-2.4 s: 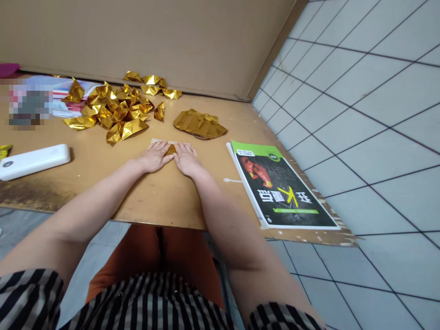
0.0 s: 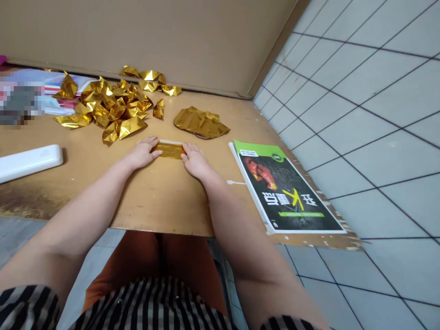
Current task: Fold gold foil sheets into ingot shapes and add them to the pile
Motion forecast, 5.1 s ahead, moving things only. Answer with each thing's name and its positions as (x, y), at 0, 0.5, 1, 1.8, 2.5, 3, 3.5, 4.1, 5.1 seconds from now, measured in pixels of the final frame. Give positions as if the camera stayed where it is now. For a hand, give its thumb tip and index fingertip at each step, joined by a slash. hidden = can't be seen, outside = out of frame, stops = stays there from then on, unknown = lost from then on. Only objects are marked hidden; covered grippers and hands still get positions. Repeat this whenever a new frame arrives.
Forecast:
left hand: (161, 151)/(160, 140) (160, 152)/(156, 132) (153, 149)/(156, 133) (147, 154)/(155, 153) (170, 166)/(174, 162) (168, 155)/(172, 157) (170, 152)/(168, 153) (159, 150)/(156, 149) (157, 152)/(165, 155)

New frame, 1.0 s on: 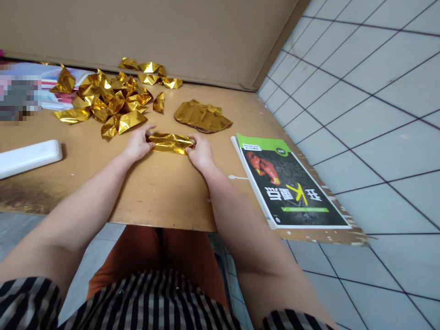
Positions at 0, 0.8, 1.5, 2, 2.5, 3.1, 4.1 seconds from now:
left hand: (153, 144)/(156, 128) (148, 149)/(155, 148) (171, 161)/(174, 157) (169, 150)/(173, 152) (170, 147)/(168, 148) (159, 145)/(156, 144) (157, 147)/(166, 150)

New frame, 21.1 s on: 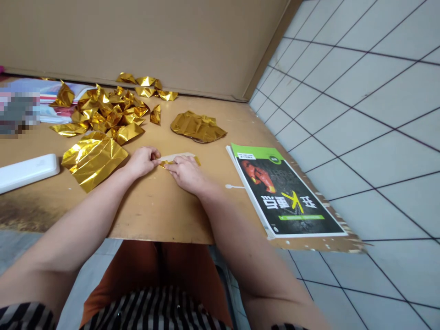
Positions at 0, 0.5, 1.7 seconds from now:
right hand: (167, 169)/(161, 170) (171, 172)/(166, 174) (186, 172)/(183, 176)

